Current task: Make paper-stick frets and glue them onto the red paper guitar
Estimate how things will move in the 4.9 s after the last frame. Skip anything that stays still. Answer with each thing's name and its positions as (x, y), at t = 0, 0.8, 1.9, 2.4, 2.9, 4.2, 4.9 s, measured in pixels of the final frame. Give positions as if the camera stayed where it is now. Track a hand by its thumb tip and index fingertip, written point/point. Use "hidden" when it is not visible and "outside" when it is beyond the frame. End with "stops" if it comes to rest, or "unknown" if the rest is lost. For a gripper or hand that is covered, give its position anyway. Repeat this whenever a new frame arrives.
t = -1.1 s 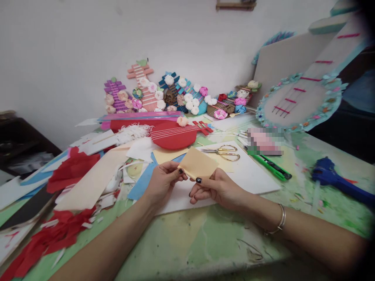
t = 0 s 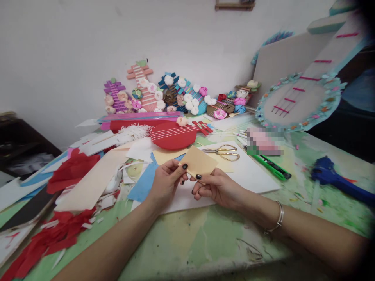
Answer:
small tan paper rectangle: (198, 163) (196, 165) (193, 169) (192, 171) (192, 171) (214, 184) (209, 178)
left hand: (189, 166)/(185, 169) (185, 162)/(183, 169) (196, 174)/(190, 176) (193, 179)/(190, 175) (187, 167)/(185, 173) (204, 186)/(197, 171) (197, 180)/(189, 165)
right hand: (198, 179)/(193, 182) (193, 182)/(191, 193) (193, 182)/(188, 186) (191, 184)/(187, 189) (193, 186)/(190, 191) (203, 197)/(199, 194) (335, 186)/(345, 182)

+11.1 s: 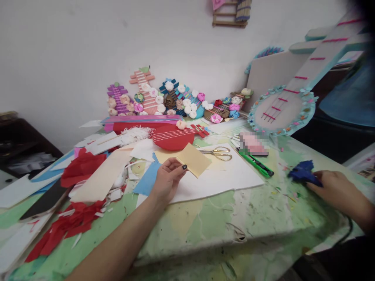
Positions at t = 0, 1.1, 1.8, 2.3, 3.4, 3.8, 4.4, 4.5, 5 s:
left hand: (187, 166)/(179, 162) (186, 168)/(177, 162) (187, 169)/(179, 163) (188, 168)/(179, 163) (186, 168)/(180, 162) (188, 169)/(183, 163) (189, 170)/(185, 162) (190, 170)/(187, 162) (189, 171)/(187, 167)
right hand: (307, 182)/(315, 187) (194, 172)/(194, 173) (195, 174)/(195, 175) (194, 172)/(195, 175) (198, 171)/(197, 180) (196, 172)/(193, 171) (197, 173)/(196, 178) stops

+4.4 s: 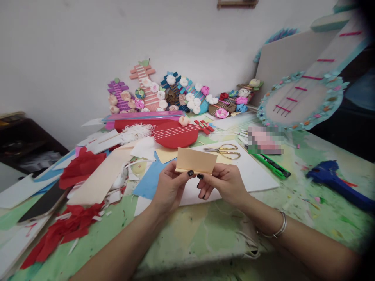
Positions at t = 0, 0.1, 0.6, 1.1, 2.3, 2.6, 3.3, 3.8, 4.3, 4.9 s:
left hand: (192, 172)/(187, 162) (193, 172)/(190, 163) (193, 174)/(190, 168) (194, 175)/(193, 168) (194, 176)/(194, 176) (194, 176)/(192, 178) (193, 175)/(193, 175) (190, 172)/(191, 175) (191, 173)/(189, 175) (192, 173)/(193, 174)
right hand: (201, 176)/(200, 181) (201, 175)/(201, 182) (202, 175)/(201, 180) (203, 174)/(204, 181) (203, 174)/(202, 181) (202, 175)/(202, 180) (203, 174)/(203, 183) (203, 175)/(204, 183) (204, 172)/(205, 174) (205, 173)/(203, 175)

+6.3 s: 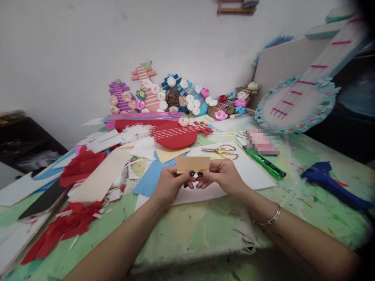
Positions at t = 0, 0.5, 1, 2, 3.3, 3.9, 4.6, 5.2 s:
small tan paper rectangle: (193, 165) (194, 165) (197, 161) (196, 159) (197, 158) (192, 163) (189, 166) (189, 165)
left hand: (193, 173)/(192, 177) (197, 173)/(193, 177) (192, 168)/(192, 170) (185, 165)/(187, 173) (152, 149)/(156, 156) (189, 170)/(187, 168) (192, 170)/(187, 172) (187, 166)/(183, 169)
right hand: (200, 174)/(196, 175) (198, 176)/(199, 183) (200, 173)/(201, 178) (199, 171)/(197, 178) (201, 169)/(200, 174) (198, 173)/(195, 170) (194, 178)/(197, 181) (193, 179)/(197, 181)

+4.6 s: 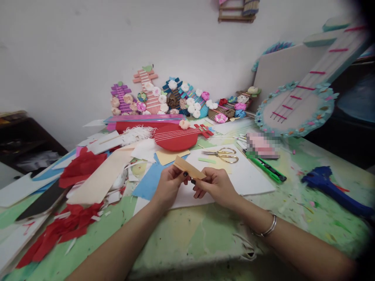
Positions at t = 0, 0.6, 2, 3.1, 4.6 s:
small tan paper rectangle: (189, 169) (189, 168) (191, 167) (180, 157) (168, 152)
gold-handled scissors: (222, 155) (222, 155) (222, 155) (222, 155) (208, 171)
left hand: (192, 173)/(187, 175) (187, 169)/(183, 172) (183, 166)/(179, 166) (184, 164)/(182, 164) (172, 158)/(169, 159)
right hand: (194, 181)/(197, 184) (193, 182)/(197, 184) (192, 183)/(195, 186) (214, 164)/(209, 167) (200, 180)/(203, 174)

